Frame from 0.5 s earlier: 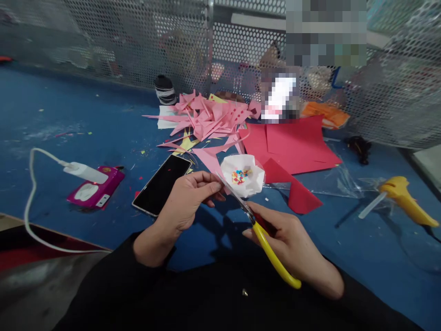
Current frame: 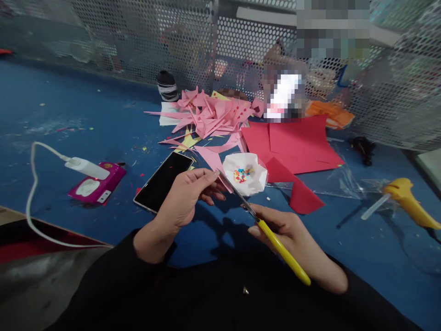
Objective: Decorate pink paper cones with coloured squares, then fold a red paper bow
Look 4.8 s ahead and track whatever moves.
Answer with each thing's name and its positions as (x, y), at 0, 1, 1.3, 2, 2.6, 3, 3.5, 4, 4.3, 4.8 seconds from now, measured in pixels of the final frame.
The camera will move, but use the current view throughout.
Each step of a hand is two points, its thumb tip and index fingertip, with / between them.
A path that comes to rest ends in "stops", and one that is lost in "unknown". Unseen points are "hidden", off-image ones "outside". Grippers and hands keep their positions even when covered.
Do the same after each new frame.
pink paper piece with a thin tail: (214, 162) (217, 164) (217, 164) (215, 163) (219, 166) (218, 166) (216, 166) (217, 166) (221, 169) (225, 173)
left hand: (223, 173)/(222, 185) (226, 182)/(225, 191) (226, 181)/(225, 191) (218, 174)/(216, 182) (225, 182)/(224, 190) (226, 181)/(224, 192) (218, 171)/(218, 179) (217, 175)/(218, 181) (219, 181)/(221, 186) (223, 181)/(222, 190)
right hand: (246, 229)/(234, 208) (247, 232)/(234, 214) (248, 232)/(234, 211) (245, 233)/(234, 216) (248, 237)/(236, 220) (246, 233)/(233, 215) (243, 232)/(236, 219) (246, 237)/(236, 216) (249, 243)/(235, 213) (244, 235)/(234, 213)

